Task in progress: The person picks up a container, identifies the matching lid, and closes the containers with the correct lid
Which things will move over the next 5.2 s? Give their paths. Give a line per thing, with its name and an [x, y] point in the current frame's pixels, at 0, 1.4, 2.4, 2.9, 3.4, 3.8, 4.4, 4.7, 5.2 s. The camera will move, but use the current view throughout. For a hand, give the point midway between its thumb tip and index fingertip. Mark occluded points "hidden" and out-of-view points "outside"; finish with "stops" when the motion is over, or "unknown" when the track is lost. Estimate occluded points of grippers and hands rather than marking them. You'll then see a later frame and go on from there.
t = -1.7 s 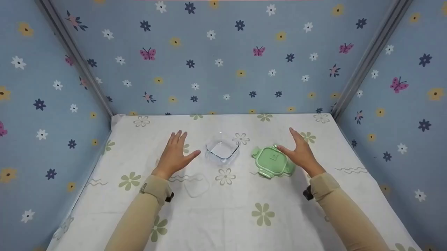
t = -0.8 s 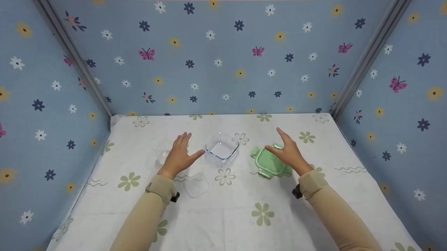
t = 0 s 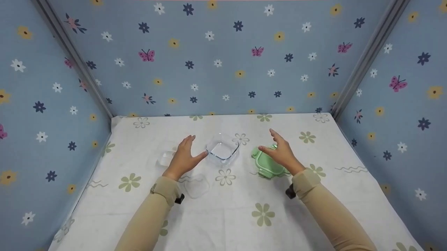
left hand: [196, 141] [197, 144] [201, 142] [201, 143] stops
right hand: [260, 135] [249, 141] [243, 142] [241, 144] [239, 146] [237, 146] [235, 145] [233, 145] [230, 145]

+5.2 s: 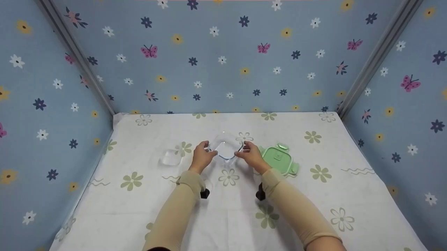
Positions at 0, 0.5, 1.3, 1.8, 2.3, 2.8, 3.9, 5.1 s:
large clear square glass container: [226, 148] [226, 148] [225, 148] [225, 148] [227, 149] [228, 152] [231, 152] [234, 159]
left hand: [208, 143] [208, 144] [208, 145] [208, 147] [207, 149] [208, 151] [212, 149] [213, 153]
right hand: [234, 144] [233, 145] [232, 146] [232, 147] [234, 147] [237, 148] [241, 147] [244, 157]

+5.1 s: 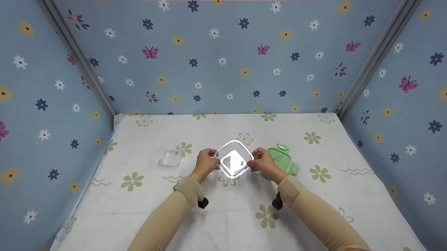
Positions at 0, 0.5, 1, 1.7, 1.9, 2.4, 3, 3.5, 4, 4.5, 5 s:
large clear square glass container: [234, 159] [235, 163] [236, 168] [238, 175] [238, 177] [239, 183] stops
left hand: [213, 154] [215, 156] [217, 159] [219, 163] [220, 165] [221, 168] [222, 172] [221, 172] [219, 168] [217, 171] [218, 172]
right hand: [244, 157] [247, 161] [249, 168] [249, 178] [250, 181] [250, 188] [250, 192] [249, 191] [250, 176] [250, 170] [247, 169]

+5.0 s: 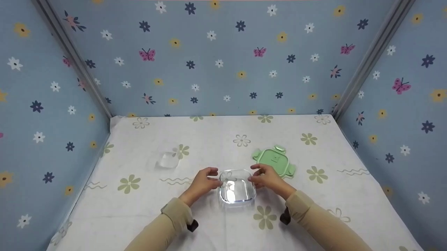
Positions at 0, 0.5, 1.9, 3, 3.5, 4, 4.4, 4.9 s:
right hand: [245, 171] [243, 173] [250, 169] [271, 158] [276, 157] [280, 156] [281, 159] [282, 161]

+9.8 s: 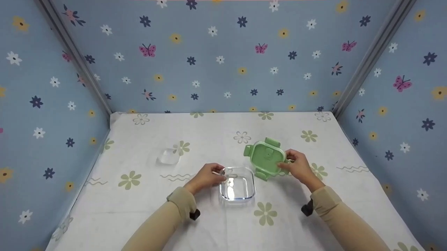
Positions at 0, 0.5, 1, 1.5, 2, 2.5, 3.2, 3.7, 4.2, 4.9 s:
green snap-lock lid: [267, 158] [265, 158] [262, 158] [260, 159] [256, 161] [251, 163] [248, 165] [246, 165] stops
left hand: [220, 171] [220, 167] [222, 160] [225, 158] [229, 157] [233, 160] [230, 162] [227, 163] [223, 162] [223, 163]
right hand: [274, 158] [272, 158] [271, 160] [267, 161] [262, 161] [259, 163] [257, 164] [255, 165] [256, 160] [254, 158]

